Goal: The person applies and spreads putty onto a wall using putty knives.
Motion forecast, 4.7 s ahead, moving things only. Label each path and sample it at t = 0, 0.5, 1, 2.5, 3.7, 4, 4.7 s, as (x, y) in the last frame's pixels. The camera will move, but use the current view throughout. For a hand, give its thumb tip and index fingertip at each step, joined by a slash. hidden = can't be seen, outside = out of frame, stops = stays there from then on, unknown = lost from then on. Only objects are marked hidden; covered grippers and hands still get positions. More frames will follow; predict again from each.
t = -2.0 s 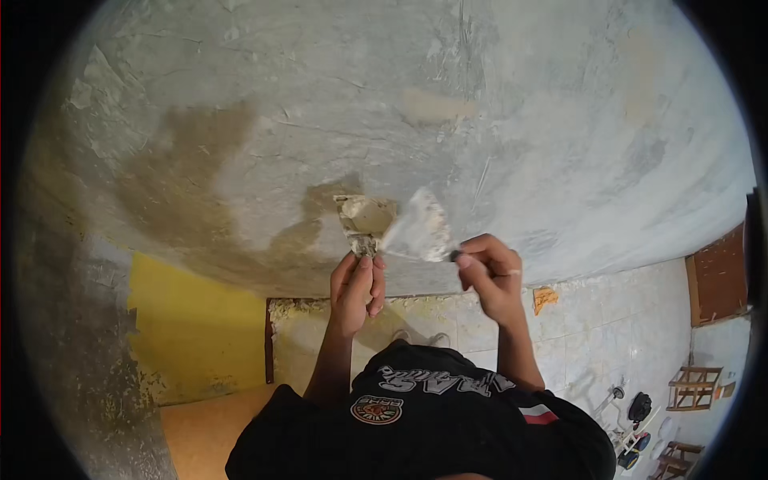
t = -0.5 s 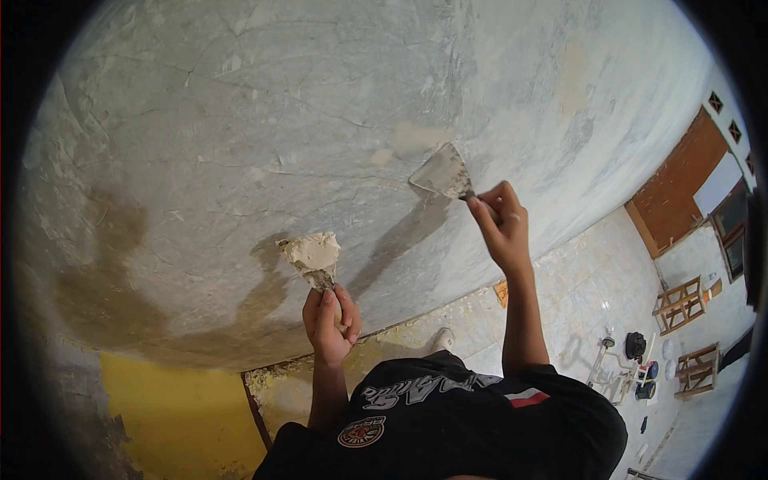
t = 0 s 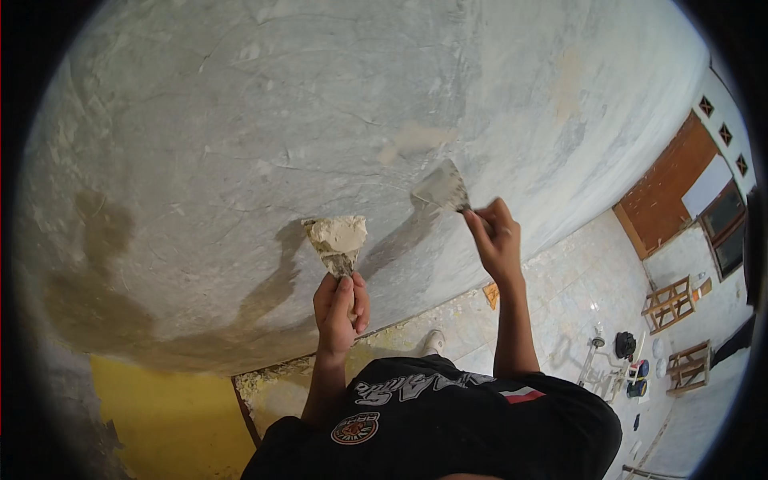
narrow metal putty knife: (340, 254) (355, 251) (337, 256) (346, 268) (320, 273) (314, 274) (336, 268)
wide metal putty knife: (449, 194) (419, 235) (426, 171) (450, 228) (412, 176) (444, 195) (454, 225)
right hand: (470, 213)/(482, 221) (451, 247)/(469, 253) (449, 188)/(464, 193) (475, 242)/(485, 247) (444, 196)/(459, 202) (467, 211)/(480, 219) (477, 241)/(487, 248)

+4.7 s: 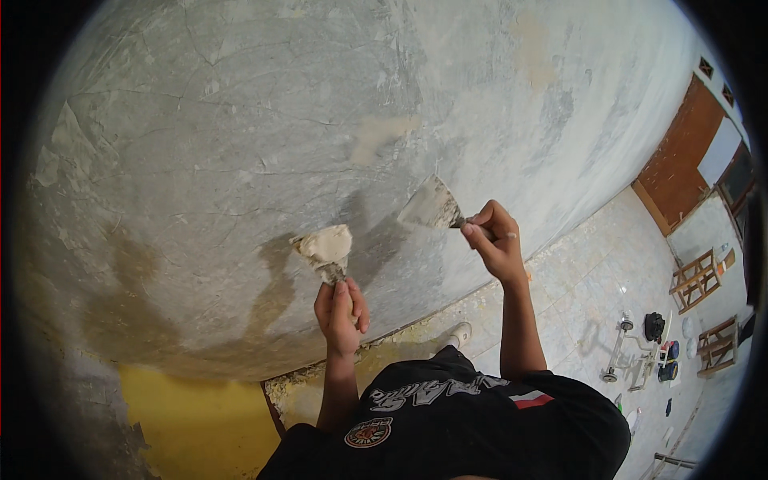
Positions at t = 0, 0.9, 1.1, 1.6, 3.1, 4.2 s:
narrow metal putty knife: (329, 262) (294, 279) (304, 275) (320, 271) (309, 265) (318, 260)
wide metal putty knife: (440, 211) (416, 173) (414, 184) (400, 192) (432, 176) (392, 225)
left hand: (335, 284)/(353, 287) (305, 298)/(323, 299) (312, 295)/(331, 297) (326, 292)/(345, 294) (318, 284)/(334, 287) (327, 279)/(345, 283)
right hand: (464, 224)/(477, 231) (440, 182)/(455, 191) (439, 197)/(453, 204) (435, 210)/(454, 213) (459, 192)/(471, 198) (423, 232)/(438, 236)

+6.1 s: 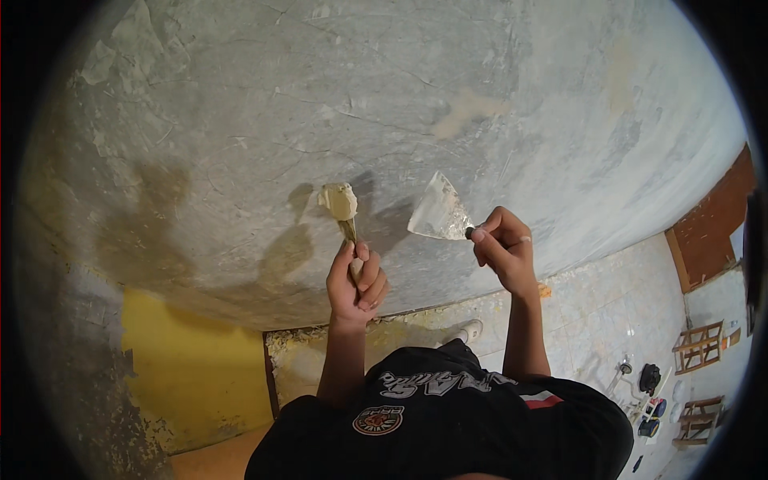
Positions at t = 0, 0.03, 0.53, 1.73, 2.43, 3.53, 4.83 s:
narrow metal putty knife: (344, 218) (345, 219) (377, 229) (380, 228) (368, 237) (374, 249) (347, 246)
wide metal putty knife: (448, 218) (446, 220) (441, 215) (408, 259) (421, 256) (425, 258) (487, 181)
left hand: (348, 245)/(366, 257) (347, 244)/(363, 257) (369, 251)/(386, 269) (364, 260)/(375, 283) (364, 262)/(376, 278) (364, 272)/(371, 289) (343, 266)/(356, 281)
right hand: (471, 231)/(480, 238) (474, 230)/(480, 237) (450, 234)/(440, 251) (438, 268)/(415, 299) (449, 266)/(429, 296) (448, 257)/(436, 287) (495, 218)/(471, 205)

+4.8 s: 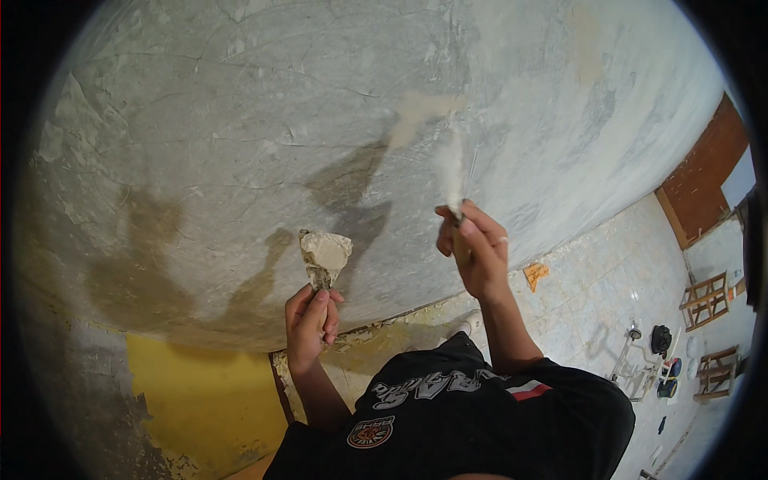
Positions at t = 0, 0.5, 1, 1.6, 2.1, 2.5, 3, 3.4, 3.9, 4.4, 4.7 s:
narrow metal putty knife: (323, 269) (316, 276) (321, 275) (323, 273) (330, 268) (337, 264) (333, 264) (333, 264) (332, 241) (305, 244) (304, 248)
wide metal putty knife: (454, 182) (381, 143) (377, 153) (384, 203) (396, 211) (399, 124) (395, 140) (404, 227) (393, 237) (394, 123) (409, 178)
right hand: (467, 221)/(440, 209) (387, 183)/(371, 184) (388, 190)/(373, 206) (396, 234)/(385, 252) (409, 239)/(401, 258) (416, 173)/(406, 186) (416, 192)/(418, 213) (417, 257)/(413, 272) (431, 269)/(432, 262) (408, 166)/(402, 176) (413, 213)/(411, 221)

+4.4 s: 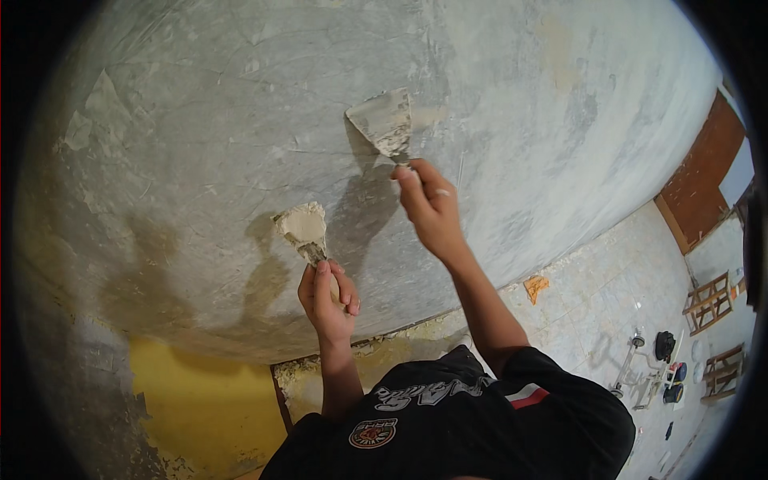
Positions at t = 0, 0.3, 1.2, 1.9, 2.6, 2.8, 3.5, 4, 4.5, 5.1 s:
narrow metal putty knife: (308, 242) (307, 246) (331, 245) (331, 246) (308, 246) (306, 239) (321, 242) (326, 247) (326, 247) (308, 237)
wide metal putty knife: (389, 134) (403, 185) (395, 192) (422, 231) (398, 223) (408, 149) (390, 145) (384, 143) (384, 142) (354, 221)
left hand: (317, 263)/(337, 271) (316, 268)/(334, 276) (336, 266)/(355, 276) (336, 266)/(354, 276) (321, 264)/(338, 275) (315, 258)/(332, 269) (329, 261)/(345, 272) (335, 263)/(349, 273) (333, 266)/(349, 275) (320, 256)/(335, 266)
right hand: (401, 172)/(397, 183) (407, 216)/(406, 225) (405, 219)/(403, 232) (432, 256)/(426, 268) (425, 246)/(423, 250) (425, 189)/(418, 201) (398, 176)/(398, 196) (398, 175)/(397, 197) (394, 182)/(398, 203) (384, 245)/(393, 256)

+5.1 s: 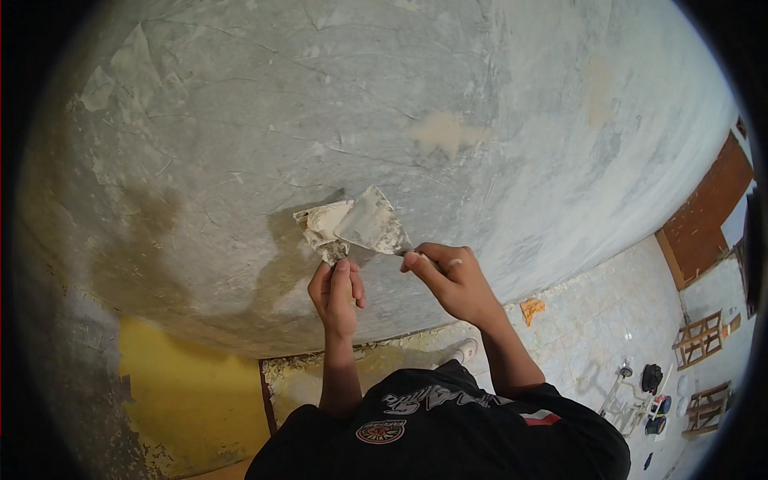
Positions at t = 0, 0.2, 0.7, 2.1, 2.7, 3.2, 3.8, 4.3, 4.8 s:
narrow metal putty knife: (329, 240) (294, 248) (296, 255) (329, 259) (317, 263) (342, 258) (353, 258) (375, 252) (366, 251)
wide metal putty knife: (382, 230) (405, 217) (419, 191) (421, 218) (448, 216) (469, 172) (474, 178) (435, 169) (487, 219)
left hand: (340, 262)/(354, 273) (304, 265)/(322, 273) (307, 274)/(322, 283) (334, 282)/(348, 292) (327, 285)/(344, 293) (347, 278)/(363, 288) (356, 279)/(372, 288) (378, 272)/(390, 284) (367, 273)/(381, 282)
right hand: (412, 258)/(416, 270) (430, 247)/(435, 262) (422, 222)/(419, 246) (444, 250)/(434, 256) (479, 236)/(478, 230) (491, 191)/(493, 190) (491, 196)/(508, 223) (462, 189)/(486, 214) (505, 239)/(499, 263)

